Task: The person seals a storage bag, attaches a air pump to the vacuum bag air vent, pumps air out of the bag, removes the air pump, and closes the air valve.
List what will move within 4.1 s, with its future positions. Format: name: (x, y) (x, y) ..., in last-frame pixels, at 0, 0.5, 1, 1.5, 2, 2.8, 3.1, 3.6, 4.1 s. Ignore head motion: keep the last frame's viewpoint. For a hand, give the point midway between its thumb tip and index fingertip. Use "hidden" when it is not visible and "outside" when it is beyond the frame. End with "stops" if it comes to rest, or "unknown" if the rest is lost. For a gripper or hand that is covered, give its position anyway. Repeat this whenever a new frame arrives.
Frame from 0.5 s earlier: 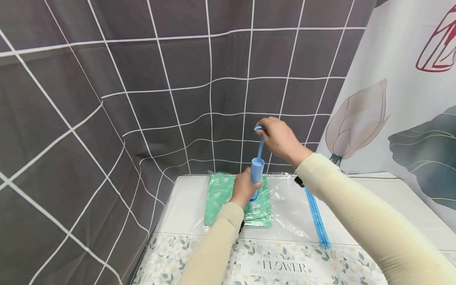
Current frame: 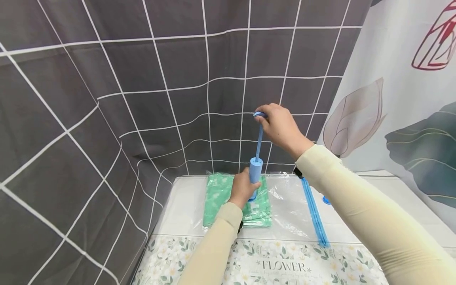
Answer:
right hand: (259, 116) (254, 152) (256, 139) (260, 111) (255, 139) (256, 137) (259, 117) (258, 122) (253, 153)

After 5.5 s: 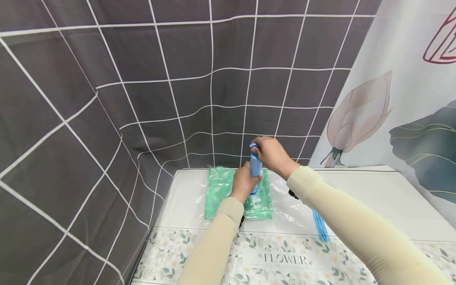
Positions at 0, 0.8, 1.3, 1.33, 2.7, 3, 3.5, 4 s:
left hand: (261, 172) (262, 172) (263, 172) (263, 173) (224, 190) stops
right hand: (255, 144) (260, 107) (260, 123) (259, 127) (258, 158) (259, 157) (258, 162) (260, 160)

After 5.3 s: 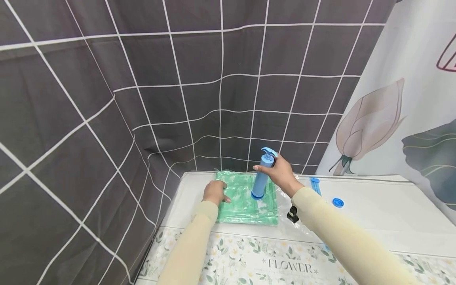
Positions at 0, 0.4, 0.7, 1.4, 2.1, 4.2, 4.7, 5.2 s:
light blue hand air pump: (262, 177) (260, 176) (260, 175) (261, 175) (260, 175) (353, 205) (357, 204) (357, 204)
right hand: (265, 160) (264, 162) (265, 162) (267, 162) (264, 169) (343, 196) (338, 203) (315, 196)

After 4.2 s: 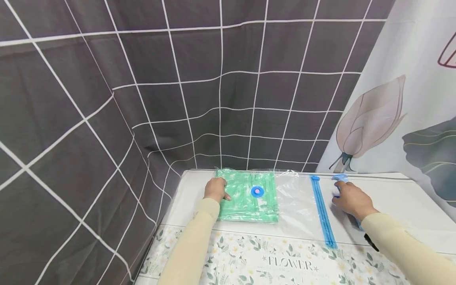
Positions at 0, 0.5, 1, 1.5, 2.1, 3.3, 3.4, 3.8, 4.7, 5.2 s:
round blue valve cap: hidden hidden hidden (268, 191) (257, 192) stops
right hand: (343, 194) (338, 201) (315, 194) (268, 193) (259, 194) (259, 193) (258, 192) (257, 191) (258, 193) (257, 197)

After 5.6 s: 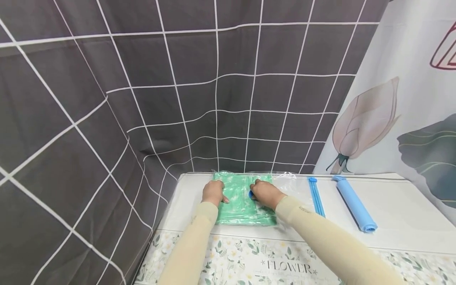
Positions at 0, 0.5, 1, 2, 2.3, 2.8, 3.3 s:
right hand: (256, 197) (257, 199) (258, 197) (258, 196) (258, 193) (293, 198) (311, 207)

